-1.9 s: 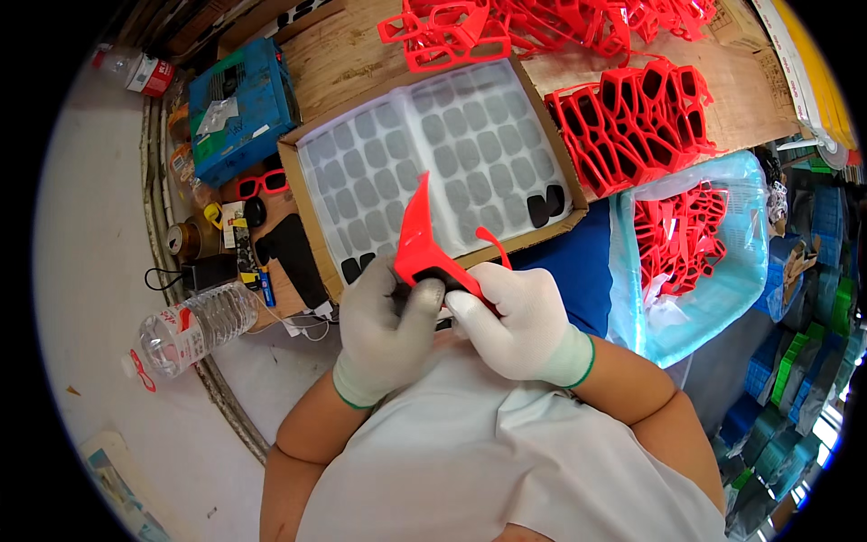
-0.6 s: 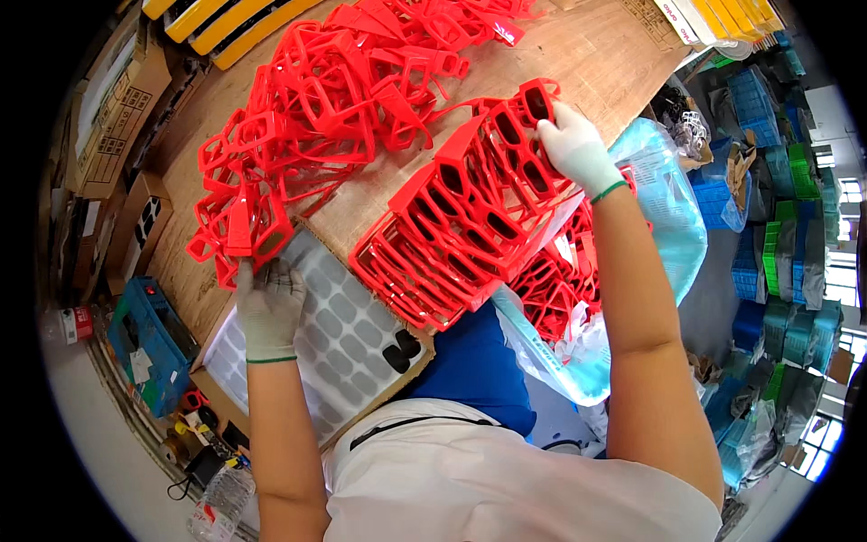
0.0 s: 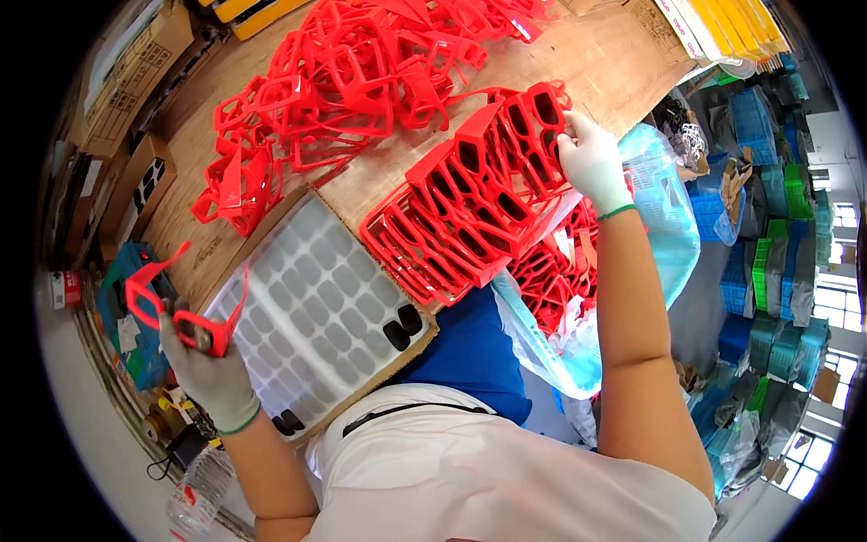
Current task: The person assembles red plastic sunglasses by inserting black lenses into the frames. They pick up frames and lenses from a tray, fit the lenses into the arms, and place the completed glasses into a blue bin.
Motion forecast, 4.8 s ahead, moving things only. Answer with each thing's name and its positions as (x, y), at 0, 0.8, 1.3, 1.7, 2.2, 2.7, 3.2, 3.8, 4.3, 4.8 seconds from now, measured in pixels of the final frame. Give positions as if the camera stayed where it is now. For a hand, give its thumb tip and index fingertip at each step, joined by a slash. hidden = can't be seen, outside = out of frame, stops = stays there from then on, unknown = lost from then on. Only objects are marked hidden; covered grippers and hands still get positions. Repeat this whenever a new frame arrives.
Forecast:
red sunglasses frame: (173, 314) (221, 442) (223, 448) (224, 459) (312, 433) (317, 439) (322, 407) (335, 434) (321, 438) (324, 444)
black lens: (397, 335) (397, 335) (397, 335) (397, 335) (379, 359) (357, 390) (331, 427) (342, 447) (329, 449) (331, 457)
left hand: (204, 320)/(170, 303) (209, 450)/(205, 415) (211, 458)/(213, 428) (215, 468)/(221, 440) (318, 457)/(319, 433) (319, 457)/(323, 439) (326, 431)/(328, 411) (339, 458)/(346, 435) (326, 460)/(329, 443) (329, 466)/(329, 452)
right hand: (562, 133)/(560, 121) (538, 139)/(540, 128) (555, 126)/(561, 115) (547, 136)/(557, 117) (405, 332)/(404, 323) (402, 334)/(397, 323) (347, 424)/(334, 414) (345, 436)/(340, 432) (334, 448)/(328, 443) (338, 449)/(332, 446)

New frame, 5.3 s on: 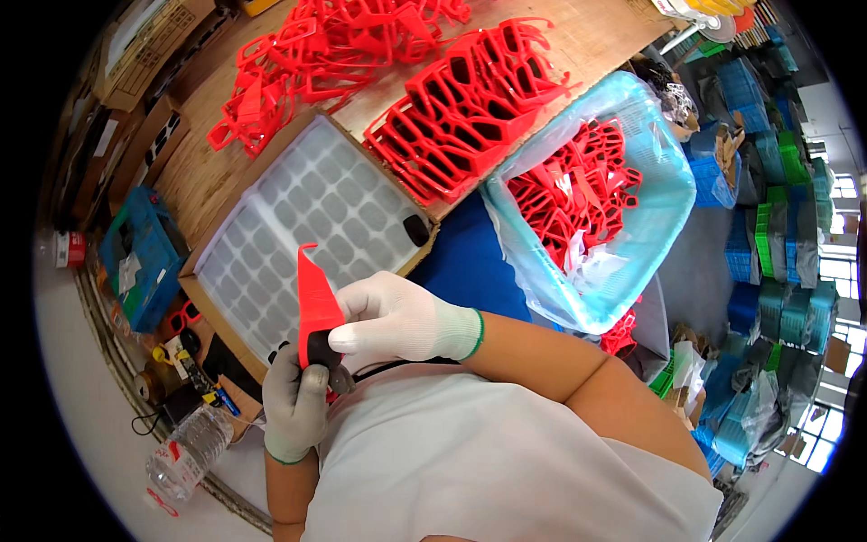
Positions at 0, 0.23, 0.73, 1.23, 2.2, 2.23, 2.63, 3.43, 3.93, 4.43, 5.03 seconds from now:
red sunglasses frame: (314, 332) (319, 327) (320, 334) (314, 335) (306, 337) (308, 336) (315, 342) (324, 362) (311, 387) (303, 297) (311, 304)
black lens: (322, 348) (328, 344) (332, 348) (324, 349) (318, 349) (320, 348) (323, 353) (334, 370) (341, 380) (344, 317) (350, 344)
left hand: (314, 365)/(326, 349) (322, 361)/(334, 344) (323, 372)/(337, 354) (313, 369)/(325, 356) (314, 371)/(313, 348) (316, 370)/(314, 348) (321, 368)/(315, 358) (328, 382)/(309, 358) (275, 372)/(271, 356) (300, 357)/(282, 346) (293, 337)/(280, 324)
right hand: (336, 339)/(317, 340) (343, 333)/(323, 334) (342, 336)/(315, 342) (329, 339)/(318, 342) (325, 347)/(310, 347) (326, 346)/(314, 346) (328, 351)/(333, 352) (336, 371)/(329, 368) (356, 375)/(353, 366) (356, 318)/(337, 324) (332, 352)/(310, 323)

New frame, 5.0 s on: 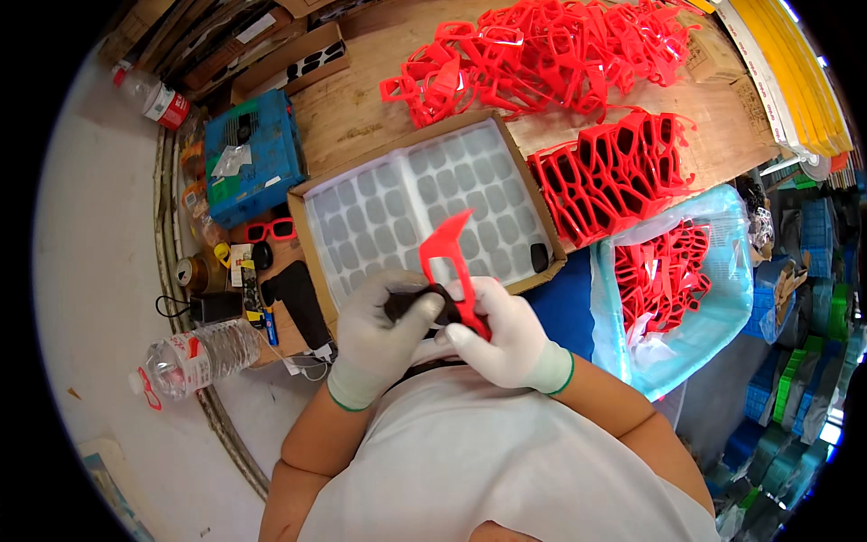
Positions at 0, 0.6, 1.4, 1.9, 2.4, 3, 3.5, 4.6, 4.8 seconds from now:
red sunglasses frame: (459, 278) (441, 295) (444, 298) (435, 294) (434, 287) (433, 307) (432, 307) (427, 293) (426, 295)
black lens: (479, 327) (477, 354) (475, 358) hidden hidden hidden hidden hidden hidden
black lens: (423, 304) (440, 315) (438, 313) (432, 313) (431, 303) (430, 326) (430, 326) (424, 309) (421, 308)
left hand: (429, 299)/(420, 281) (429, 316)/(438, 299) (428, 312)/(438, 305) (419, 314)/(430, 302) (423, 299)/(429, 296) (416, 324)/(426, 323) (417, 324)/(432, 309) (415, 314)/(417, 307) (416, 312)/(412, 306)
right hand: (458, 327)/(449, 294) (465, 329)/(442, 330) (460, 326)/(440, 332) (456, 321)/(441, 327) (453, 315)/(445, 319) (457, 338)/(437, 335) (455, 337)/(444, 341) (437, 329)/(450, 340) (436, 323)/(453, 336)

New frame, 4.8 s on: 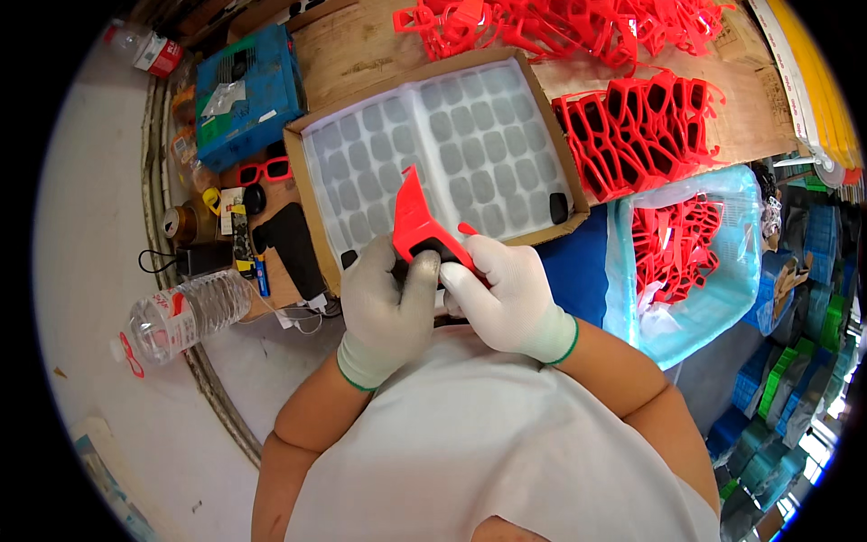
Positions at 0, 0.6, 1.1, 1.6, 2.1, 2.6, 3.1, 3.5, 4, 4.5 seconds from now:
red sunglasses frame: (438, 240) (441, 243) (511, 206) (690, 116) (704, 119) stops
red sunglasses frame: hidden hidden hidden (455, 14) (422, 23) outside (407, 159) (431, 223) (486, 218) (498, 236)
black lens: hidden hidden hidden (686, 145) (696, 143) (706, 141) stops
black lens: (432, 253) (433, 257) (496, 206) (684, 104) (706, 103) stops
black lens: (558, 207) (558, 207) (558, 207) (558, 207) (558, 207) hidden hidden hidden (496, 230) (494, 250)
left hand: (426, 258)/(421, 252) (411, 247)/(426, 246) (513, 194)/(499, 149) (460, 80)/(450, 83) (416, 19)/(420, 33) outside (402, 162)/(396, 140) (416, 230)/(421, 213) (457, 240)/(464, 223) (463, 264)/(473, 258)
right hand: (448, 273)/(466, 287) (455, 273)/(466, 283) (529, 226)/(534, 228) (705, 117)/(705, 125) (709, 125)/(718, 118) (544, 217)/(547, 206) (534, 211)/(533, 204) (529, 251)/(524, 232) (498, 229)/(510, 207) (509, 241)/(485, 246)

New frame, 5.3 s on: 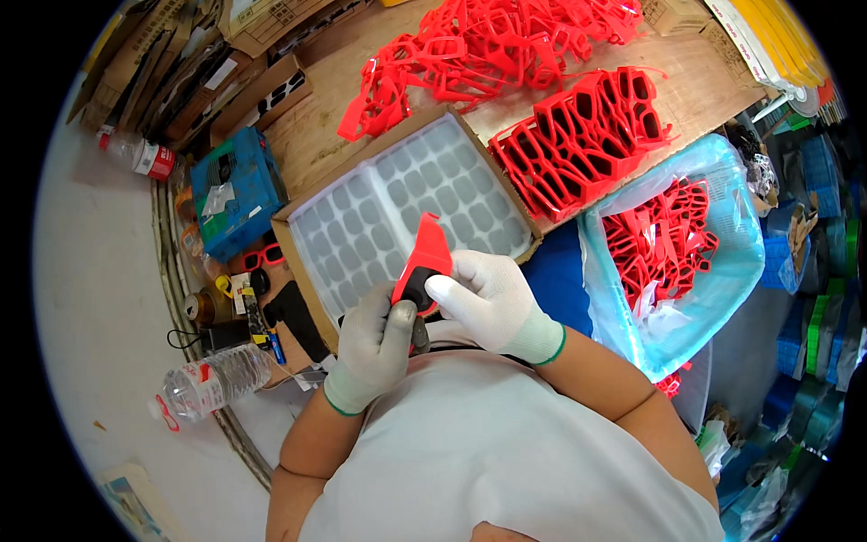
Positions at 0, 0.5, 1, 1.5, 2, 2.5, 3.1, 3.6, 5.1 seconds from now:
red sunglasses frame: (416, 271) (409, 277) (406, 280) (404, 284) (370, 333) (434, 272) (409, 284) (397, 276) (390, 300)
black lens: (421, 287) (421, 289) (419, 296) (415, 294) (408, 336) (439, 309) (451, 346) hidden hidden
black lens: (343, 321) (343, 321) (343, 321) (343, 321) hidden hidden (408, 302) (410, 292) (408, 310)
left hand: (409, 303)/(417, 302) (409, 311)/(420, 302) (404, 314)/(418, 313) (414, 312)/(407, 302) (333, 302)/(332, 290) (358, 331)/(345, 319) (385, 305)/(395, 282) (389, 296)/(398, 278) (393, 313)/(394, 304)
right hand: (435, 283)/(425, 287) (438, 280)/(422, 284) (440, 293)/(416, 292) (429, 296)/(428, 294) (435, 337)/(441, 331) (445, 317)/(418, 241) (432, 319)/(418, 315) (430, 310)/(421, 310) (428, 323)/(418, 324)

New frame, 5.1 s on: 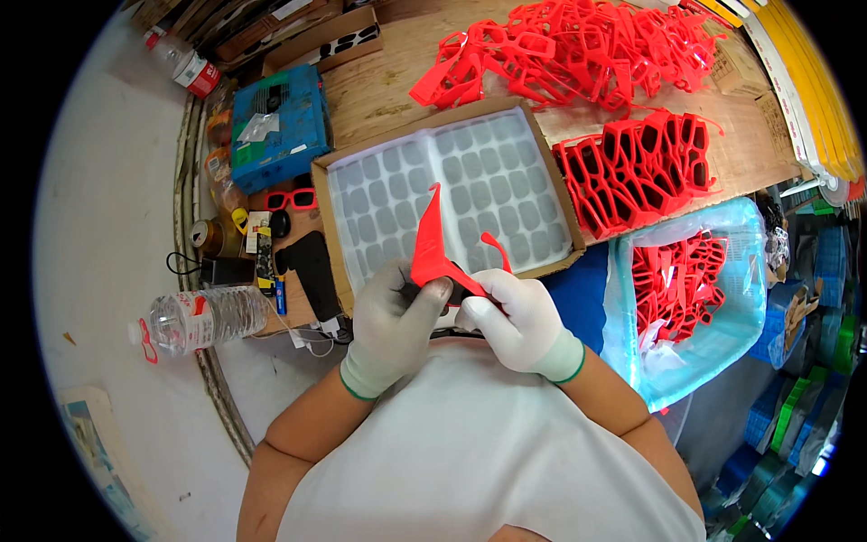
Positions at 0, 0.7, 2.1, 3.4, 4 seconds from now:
red sunglasses frame: (447, 271) (450, 281) (447, 288) (465, 266) (578, 237)
black lens: (446, 287) (451, 299) (453, 308) (462, 282) (584, 251)
left hand: (437, 286)/(438, 278) (443, 305)/(454, 294) (435, 322)/(455, 309) (455, 286)/(450, 278) (580, 236)/(574, 229)
right hand: (473, 304)/(460, 304) (479, 310)/(463, 314) (468, 319)/(480, 341) (468, 302)/(488, 316) (581, 286)/(573, 250)

